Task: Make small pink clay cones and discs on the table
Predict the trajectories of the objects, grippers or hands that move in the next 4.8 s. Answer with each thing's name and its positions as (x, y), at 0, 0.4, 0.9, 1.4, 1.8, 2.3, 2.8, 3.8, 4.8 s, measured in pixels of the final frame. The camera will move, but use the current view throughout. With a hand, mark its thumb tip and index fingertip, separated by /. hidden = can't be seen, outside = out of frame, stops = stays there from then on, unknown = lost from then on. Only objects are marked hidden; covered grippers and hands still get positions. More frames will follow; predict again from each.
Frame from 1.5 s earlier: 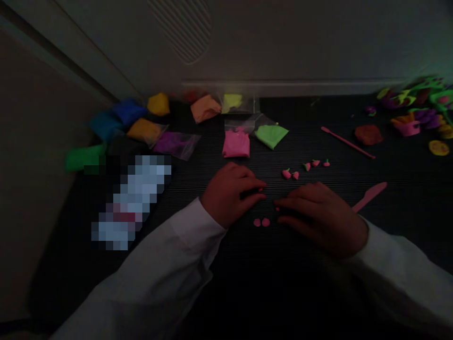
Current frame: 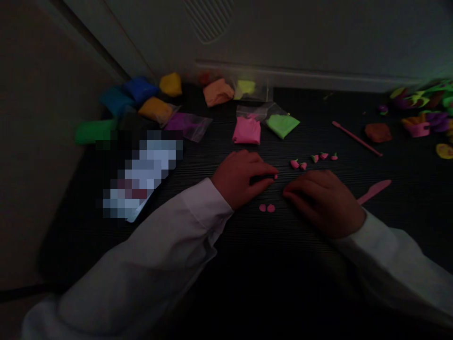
tiny pink clay piece: (285, 193) (294, 184) (294, 171) (299, 167) (308, 166) (306, 164) (301, 162) (285, 171) (277, 179)
left hand: (272, 182)/(278, 172) (274, 179)/(277, 171) (274, 176)/(278, 172) (271, 168)/(273, 168) (268, 162)/(268, 161) (273, 167)/(271, 163) (276, 171)/(276, 164) (281, 172)/(287, 167) (277, 170)/(286, 178)
right hand: (290, 197)/(287, 193) (298, 189)/(294, 184) (305, 183)/(302, 166) (306, 176)/(306, 161) (311, 176)/(313, 156) (315, 176)/(312, 154) (309, 175)/(304, 150) (285, 177)/(302, 138) (278, 185)/(296, 144)

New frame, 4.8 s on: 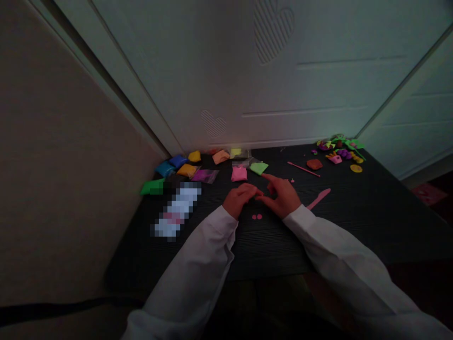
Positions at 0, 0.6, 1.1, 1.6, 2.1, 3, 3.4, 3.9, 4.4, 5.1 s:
left hand: (255, 190)/(263, 195) (257, 191)/(266, 199) (257, 193)/(265, 200) (250, 189)/(260, 197) (258, 194)/(266, 200) (257, 195)/(254, 189) (258, 196)/(253, 189) (257, 197)/(251, 189) (257, 193)/(253, 188) (258, 195)/(256, 186)
right hand: (258, 198)/(262, 176) (256, 202)/(260, 178) (257, 203)/(261, 178) (258, 202)/(264, 175) (257, 203)/(262, 177) (262, 201)/(259, 188) (261, 200)/(258, 194) (261, 200)/(258, 197) (266, 199)/(263, 198) (266, 197)/(265, 194)

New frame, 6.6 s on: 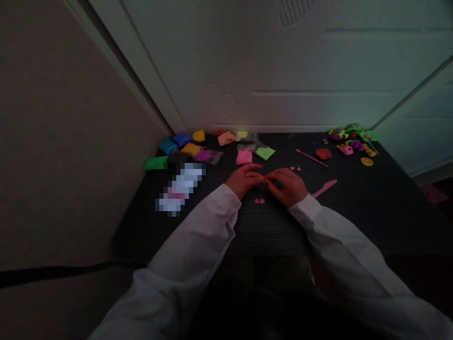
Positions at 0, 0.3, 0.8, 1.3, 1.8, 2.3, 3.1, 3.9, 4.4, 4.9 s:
tiny pink clay piece: (265, 178) (265, 178) (267, 177) (272, 172) (273, 173) (272, 173) (266, 176) (266, 173) stops
left hand: (264, 179)/(262, 168) (264, 180)/(262, 169) (262, 178)/(260, 170) (262, 184)/(269, 177) (264, 183)/(265, 182) (263, 179)/(265, 180) (265, 178)/(266, 178) (265, 176)/(267, 177) (264, 174)/(265, 176) (264, 176)/(262, 176)
right hand: (268, 183)/(264, 180) (269, 183)/(265, 181) (271, 181)/(268, 179) (275, 176)/(272, 175) (276, 174)/(275, 173) (275, 175)/(274, 174) (271, 181)/(265, 177) (270, 181)/(266, 171) stops

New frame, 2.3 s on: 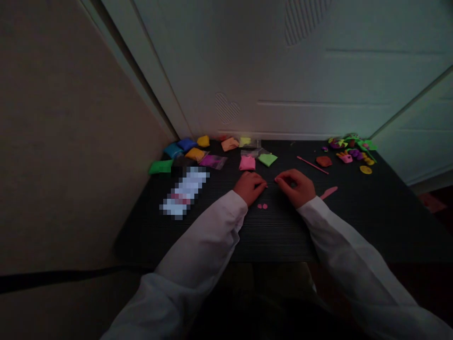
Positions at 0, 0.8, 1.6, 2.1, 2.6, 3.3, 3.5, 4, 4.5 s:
left hand: (267, 184)/(268, 186) (269, 183)/(270, 184) (270, 182)/(271, 183) (268, 180)/(269, 181) (269, 181)/(267, 181) (268, 184)/(263, 177) (264, 179)/(263, 177) (261, 177)/(259, 176) (261, 179)/(263, 167)

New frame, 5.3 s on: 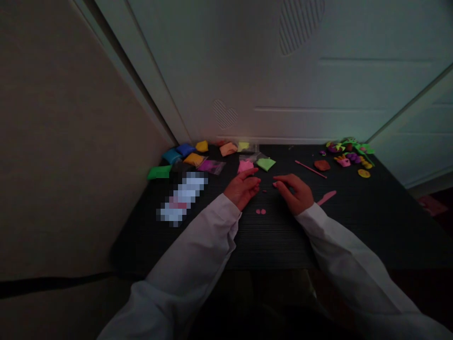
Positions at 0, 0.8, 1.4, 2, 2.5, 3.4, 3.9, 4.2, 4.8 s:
tiny pink clay piece: (275, 182) (265, 190) (274, 183) (273, 184) (271, 191) (272, 191) (274, 184) (270, 191) (267, 206)
left hand: (256, 180)/(256, 170) (265, 183)/(268, 176) (254, 173)/(262, 176) (252, 173)/(260, 175) (251, 172)/(258, 175) (250, 172)/(258, 176) (251, 174)/(258, 176) (250, 173)/(253, 175) (251, 175)/(254, 175)
right hand: (280, 185)/(274, 179) (268, 195)/(262, 192) (281, 183)/(275, 182) (277, 186)/(276, 182) (272, 194)/(273, 196) (274, 193)/(273, 192) (276, 189)/(277, 194) (272, 195)/(268, 193) (271, 209)/(266, 202)

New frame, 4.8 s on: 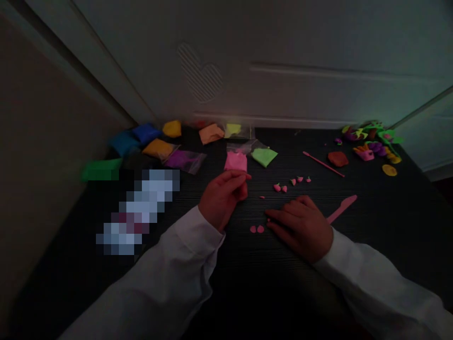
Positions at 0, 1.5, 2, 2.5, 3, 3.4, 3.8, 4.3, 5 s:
tiny pink clay piece: (268, 220) (273, 210) (272, 206) (269, 207) (273, 208) stops
right hand: (274, 225)/(266, 213) (281, 223)/(274, 212) (284, 220)/(275, 206) (280, 218)/(272, 207) (281, 221)/(273, 208) (282, 221)/(275, 209) (283, 220)/(276, 209) (280, 215)/(276, 209) (284, 226)/(274, 209)

